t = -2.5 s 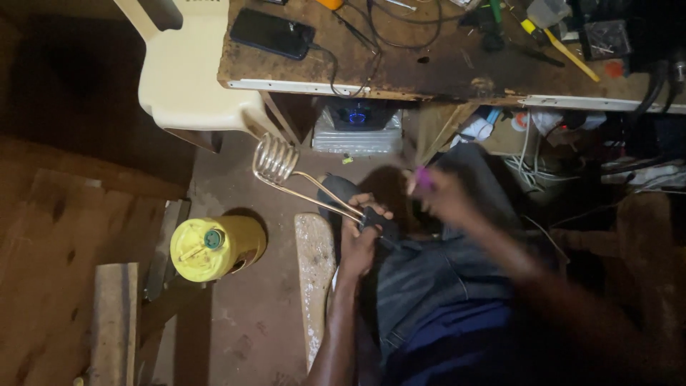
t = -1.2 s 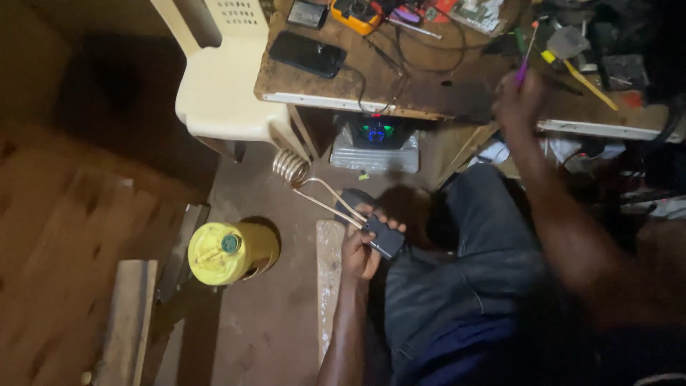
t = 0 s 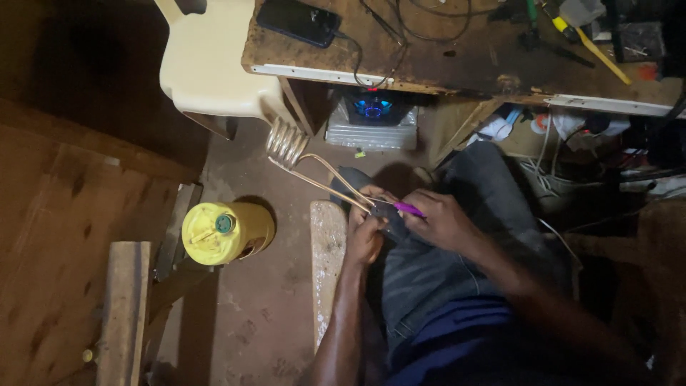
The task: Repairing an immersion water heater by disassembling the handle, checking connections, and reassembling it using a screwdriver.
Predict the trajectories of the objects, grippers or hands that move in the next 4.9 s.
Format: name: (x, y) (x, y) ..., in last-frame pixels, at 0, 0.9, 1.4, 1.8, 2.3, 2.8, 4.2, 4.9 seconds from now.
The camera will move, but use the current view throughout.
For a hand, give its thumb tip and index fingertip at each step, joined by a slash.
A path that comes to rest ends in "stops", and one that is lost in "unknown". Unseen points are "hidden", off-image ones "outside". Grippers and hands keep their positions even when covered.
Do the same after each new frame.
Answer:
purple screwdriver with orange cap: (405, 208) (430, 208) (443, 218) (441, 221) (441, 223) (439, 230) stops
right hand: (403, 212)/(403, 212) (442, 217)/(430, 205) (456, 231)/(454, 221) (454, 228)/(455, 223) (456, 228)/(458, 225) (459, 237)/(454, 236) (455, 241)/(451, 239) (454, 237)/(449, 235)

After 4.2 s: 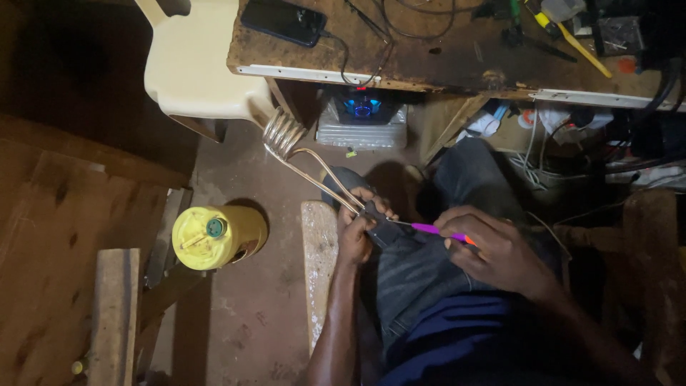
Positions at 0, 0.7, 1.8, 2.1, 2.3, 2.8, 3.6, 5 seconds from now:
coiled immersion water heater with black handle: (330, 179) (330, 179) (329, 179) (328, 177) (328, 176) (326, 174) (316, 178) (328, 174)
purple screwdriver with orange cap: (429, 228) (428, 226) (428, 227) (425, 225) (429, 225) (424, 224) (414, 234) (407, 235)
left hand: (377, 224)/(369, 195) (377, 224)/(370, 194) (377, 224)/(370, 195) (378, 224)/(371, 194) (378, 227)/(372, 197) (374, 226)/(368, 197) (355, 200)/(361, 201) (349, 200)/(371, 209)
right hand: (445, 237)/(441, 235) (444, 233)/(439, 232) (444, 235)/(439, 231) (440, 233)/(437, 226) (446, 228)/(446, 216) (430, 232)/(438, 221) (429, 247)/(425, 234) (421, 240)/(420, 237)

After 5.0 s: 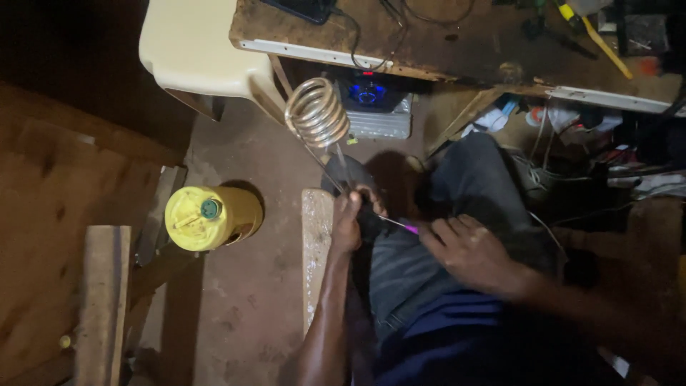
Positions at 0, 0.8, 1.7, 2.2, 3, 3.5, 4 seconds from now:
coiled immersion water heater with black handle: (336, 161) (351, 163) (354, 164) (341, 174) (341, 177) (329, 175) (320, 178)
left hand: (356, 190)/(377, 200) (355, 193)/(386, 207) (349, 190)/(388, 204) (332, 212)/(385, 203) (346, 208)/(388, 208) (338, 189)/(375, 198) (331, 187)/(344, 191)
right hand: (428, 236)/(427, 233) (429, 230)/(426, 224) (432, 221)/(432, 236) (434, 240)/(436, 234) (435, 252)/(433, 259) (404, 238)/(407, 220) (383, 253)/(387, 239)

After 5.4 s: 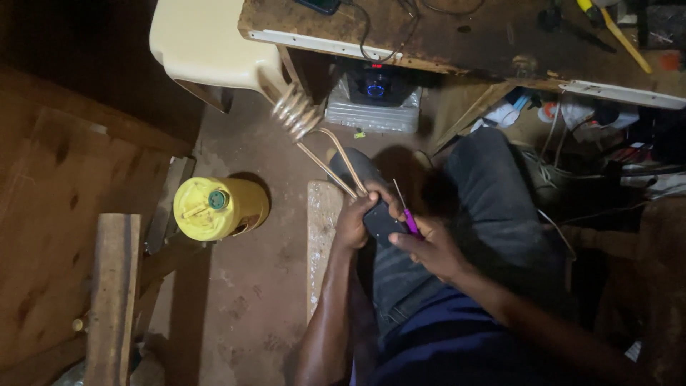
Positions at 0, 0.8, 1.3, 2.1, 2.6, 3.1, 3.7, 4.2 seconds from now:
coiled immersion water heater with black handle: (341, 163) (361, 150) (357, 154) (347, 183) (339, 183) (335, 195) (337, 196) (336, 202)
purple screwdriver with orange cap: (409, 220) (426, 207) (432, 202) (445, 221) (440, 220) (440, 224) (439, 227) (437, 229)
left hand: (378, 195)/(391, 196) (390, 197)/(388, 160) (408, 196)/(400, 168) (402, 217)/(404, 183) (400, 219)/(398, 188) (400, 228)/(400, 206) stops
right hand: (391, 238)/(399, 235) (407, 218)/(409, 220) (415, 214)/(414, 211) (416, 218)/(426, 202) (413, 223)/(423, 207) (414, 230)/(422, 206) (414, 228)/(419, 208) (412, 229)/(416, 208)

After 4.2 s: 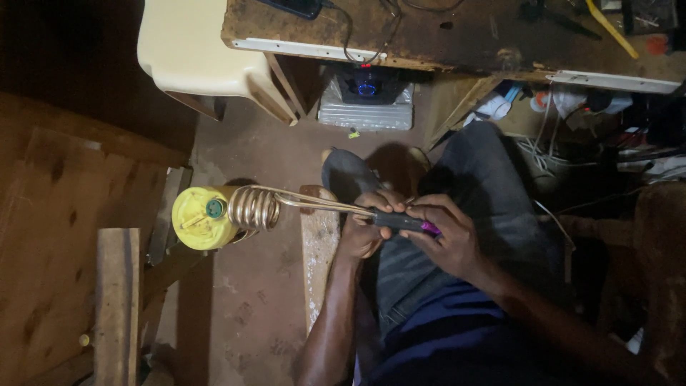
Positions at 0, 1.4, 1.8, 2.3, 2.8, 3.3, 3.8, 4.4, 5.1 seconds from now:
coiled immersion water heater with black handle: (326, 206) (311, 225) (313, 232) (316, 239) (305, 227) (308, 226) (314, 235) stops
purple screwdriver with orange cap: (428, 227) (417, 227) (413, 225) (411, 224) (406, 223) (410, 220) (412, 226) (419, 235) (408, 220)
left hand: (393, 233)/(390, 210) (388, 200)/(370, 183) (386, 197)/(369, 182) (383, 200)/(365, 187) (375, 197)/(355, 183) (375, 195)/(355, 180) (382, 199)/(362, 186) (383, 201)/(365, 188) (379, 198)/(361, 188)
right hand: (403, 229)/(406, 207) (422, 238)/(407, 216) (423, 240)/(416, 224) (417, 237)/(413, 233) (410, 234)/(411, 222) (413, 232)/(408, 219) (420, 240)/(411, 226) (424, 234)/(417, 232) (410, 231)/(400, 217)

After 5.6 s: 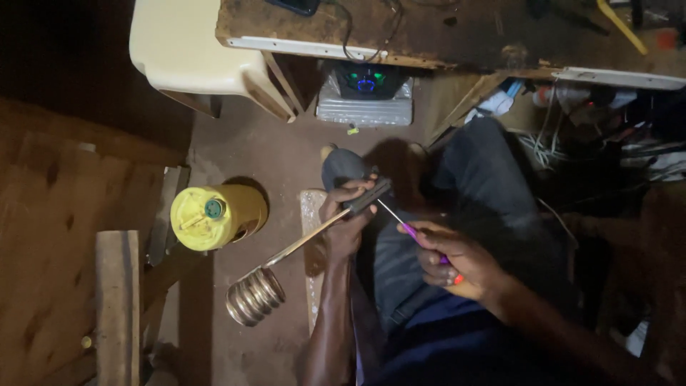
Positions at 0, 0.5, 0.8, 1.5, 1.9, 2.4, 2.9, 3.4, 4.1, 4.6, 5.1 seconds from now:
coiled immersion water heater with black handle: (307, 238) (310, 242) (300, 237) (312, 241) (307, 240) (295, 231) (301, 233) (300, 236) (299, 239) (320, 245) (344, 215)
purple screwdriver with orange cap: (415, 234) (412, 223) (397, 222) (408, 223) (403, 219) (392, 217) (403, 219) (397, 219) (400, 223) (421, 228) (444, 204)
left hand: (380, 204)/(363, 194) (379, 202)/(363, 192) (367, 200)/(348, 190) (377, 197)/(361, 186) (371, 198)/(354, 187) (361, 196)/(343, 184) (366, 197)/(347, 185) (365, 198)/(350, 188) (360, 200)/(346, 188) (382, 200)/(369, 187) (420, 219)/(411, 198)
right hand: (420, 237)/(403, 226) (419, 233)/(407, 223) (404, 233)/(390, 218) (410, 238)/(411, 218) (415, 238)/(399, 219) (396, 224)/(386, 209) (408, 233)/(407, 213) (402, 236)/(390, 216) (403, 224)/(394, 213) (428, 224)/(415, 227) (428, 220)/(438, 197)

